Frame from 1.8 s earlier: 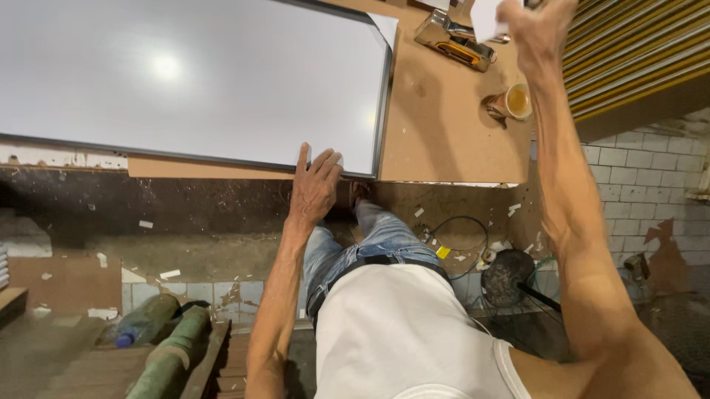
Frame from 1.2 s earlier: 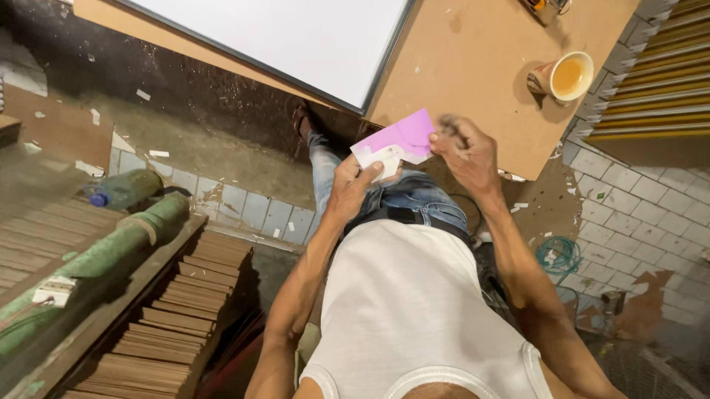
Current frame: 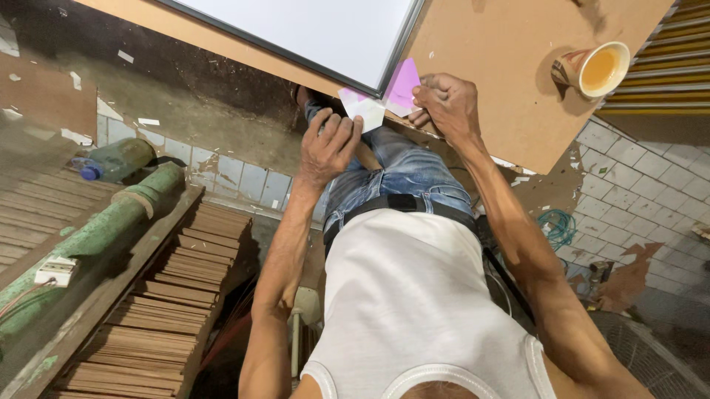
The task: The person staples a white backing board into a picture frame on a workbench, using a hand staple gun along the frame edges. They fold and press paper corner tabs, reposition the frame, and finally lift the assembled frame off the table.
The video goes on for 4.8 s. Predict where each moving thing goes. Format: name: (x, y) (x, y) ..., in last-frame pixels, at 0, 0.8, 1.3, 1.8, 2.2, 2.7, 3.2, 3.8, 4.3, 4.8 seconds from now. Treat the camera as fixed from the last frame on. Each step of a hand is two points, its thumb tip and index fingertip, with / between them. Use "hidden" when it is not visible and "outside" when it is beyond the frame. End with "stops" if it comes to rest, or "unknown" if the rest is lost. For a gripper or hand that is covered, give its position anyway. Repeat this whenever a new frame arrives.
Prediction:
black picture frame with white backing and planet print: (311, 31) (311, 31) (311, 31) (311, 31) (315, 28) outside outside outside outside outside
pink and white paper corner tab: (383, 98) (376, 96) (376, 95) (378, 98) (384, 97) (378, 93) (380, 92) (377, 96) (364, 106) (362, 94)
left hand: (353, 130)/(357, 117) (346, 113)/(349, 101) (346, 112)/(349, 99) (347, 111)/(349, 102) (347, 113)/(355, 97) (352, 118)/(363, 97) (365, 104)/(369, 95) (366, 103)/(369, 94) (355, 120)/(387, 108) (358, 117)/(358, 113)
right hand: (415, 90)/(414, 88) (402, 83)/(405, 76) (401, 84)/(405, 77) (402, 82)/(406, 77) (407, 89)/(407, 77) (394, 78)/(397, 76) (383, 83)/(399, 85) (376, 112)/(385, 105) (379, 116)/(386, 120) unknown

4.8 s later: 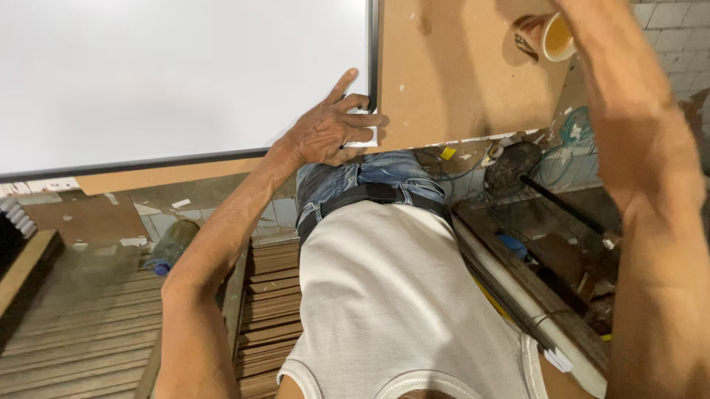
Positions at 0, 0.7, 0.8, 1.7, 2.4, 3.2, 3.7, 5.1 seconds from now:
black picture frame with white backing and planet print: (183, 78) (181, 92) (181, 94) (183, 86) (80, 39) outside (261, 17) outside
metal staple gun with yellow trim: hidden (406, 162) (401, 167) (432, 91) (400, 67) stops
pink and white paper corner tab: (364, 131) (372, 144) (372, 147) (375, 139) (401, 132) (432, 123) hidden outside
left hand: (370, 154)/(367, 145) (358, 156)/(375, 144) (358, 155)/(376, 145) (361, 155)/(379, 145) (363, 133)/(375, 113) (252, 235)/(222, 223) (161, 225)/(199, 196) outside

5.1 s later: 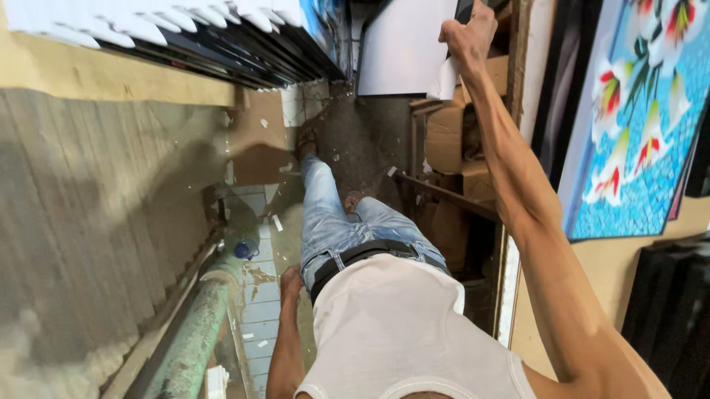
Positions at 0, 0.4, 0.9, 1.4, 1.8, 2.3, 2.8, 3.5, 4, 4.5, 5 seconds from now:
black picture frame with white backing and planet print: (408, 47) (388, 34) (331, 2) outside outside outside outside hidden hidden hidden hidden
black picture frame with white backing and lily print: (638, 111) (638, 111) (638, 111) (638, 111) (597, 177) (531, 247) (504, 351) outside (515, 386) (491, 353) (502, 382)
pink and white paper corner tab: (444, 81) (409, 33) (342, 14) (314, 21) (314, 21) (314, 21) hidden hidden hidden hidden hidden
left hand: (306, 247)/(312, 246) (250, 162)/(257, 165) (292, 167)/(296, 172) (453, 96)/(452, 95) (559, 140)/(535, 142) (467, 189)/(490, 159) (480, 310)/(481, 311) (569, 354)/(586, 347) (564, 336)/(578, 307) (541, 344)/(555, 346) outside
right hand: (438, 19)/(453, 13) outside outside (580, 246)/(605, 259) (552, 240)/(566, 244) (472, 370)/(478, 354) outside outside outside outside outside

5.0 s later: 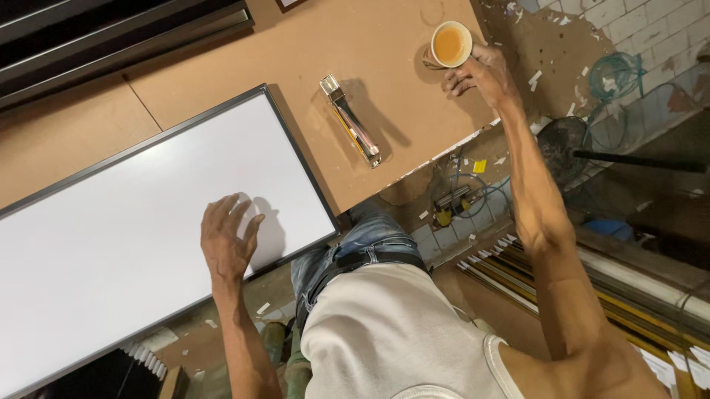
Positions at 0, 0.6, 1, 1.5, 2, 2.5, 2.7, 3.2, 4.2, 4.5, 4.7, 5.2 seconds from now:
black picture frame with white backing and lily print: (139, 249) (139, 249) (139, 249) (139, 249) (139, 249) (139, 249) (139, 249) (139, 249) (139, 249) (139, 229) (120, 235) (82, 258)
paper cup of tea: (449, 47) (454, 60) (489, 237) (478, 299) (481, 301) (492, 294) (496, 288) (493, 179) (449, 76) stops
left hand: (261, 216)/(246, 203) (267, 214)/(257, 203) (266, 214)/(257, 203) (265, 215)/(256, 203) (266, 215)/(256, 204) (267, 214)/(256, 203) (266, 215)/(256, 204) (266, 216)/(257, 204) (333, 237)/(345, 224) (339, 231)/(346, 208) (311, 235)/(309, 220) (253, 243)/(249, 236)
right hand: (461, 66)/(451, 63) (478, 78)/(468, 87) (540, 258)/(519, 220) (542, 299)/(554, 284) (553, 307)/(591, 293) (565, 327)/(574, 296) (568, 328)/(567, 292) (531, 188)/(516, 178) (486, 66)/(489, 40) (321, 1)/outside outside outside

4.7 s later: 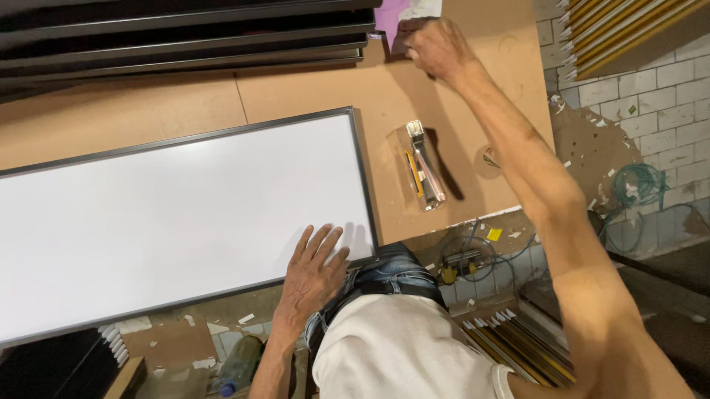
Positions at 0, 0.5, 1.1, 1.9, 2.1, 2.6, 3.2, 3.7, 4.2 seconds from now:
black picture frame with white backing and lily print: (177, 216) (136, 228) (122, 236) (154, 218) (148, 222) (154, 218) (149, 215) (151, 227) (171, 225)
pink and white paper corner tab: (402, 18) (417, 25) (337, 154) (353, 111) (354, 113) (352, 116) (349, 123) (351, 121) (353, 119)
left hand: (345, 263)/(347, 248) (294, 257)/(292, 249) (311, 144)/(317, 147) (331, 113)/(327, 112) (339, 104)/(327, 111) (337, 110)/(334, 109) (341, 134)/(345, 114) (369, 162)/(345, 122) (369, 136)/(353, 119)
right hand: (405, 50)/(400, 44) (421, 38)/(434, 38) (374, 183)/(401, 145) (373, 129)/(377, 116) (370, 133)/(372, 127) (368, 137)/(365, 133) (351, 144)/(356, 129) (369, 139)/(360, 134) (412, 154)/(431, 121)

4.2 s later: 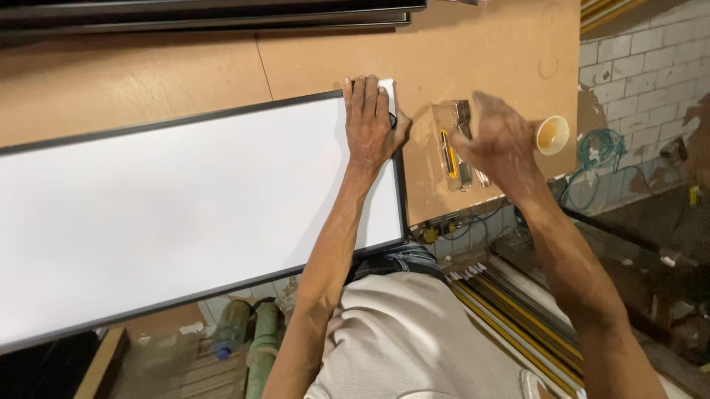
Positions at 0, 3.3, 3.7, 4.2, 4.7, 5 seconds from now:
black picture frame with white backing and lily print: (194, 211) (221, 194) (286, 228) stops
pink and white paper corner tab: (385, 90) (376, 66) hidden hidden hidden hidden
pink and white paper corner tab: hidden (551, 67) (419, 228) (432, 215) (399, 199) (398, 198)
left hand: (396, 108)/(381, 89) (359, 220)/(364, 207) (418, 246)/(411, 228) (433, 260)/(419, 240) (386, 233)/(384, 224) (381, 225)/(379, 219)
right hand: (453, 134)/(477, 100) (556, 95)/(553, 88) (440, 249)/(440, 247) (446, 198)/(439, 192) (413, 186)/(411, 179) (408, 183)/(407, 175)

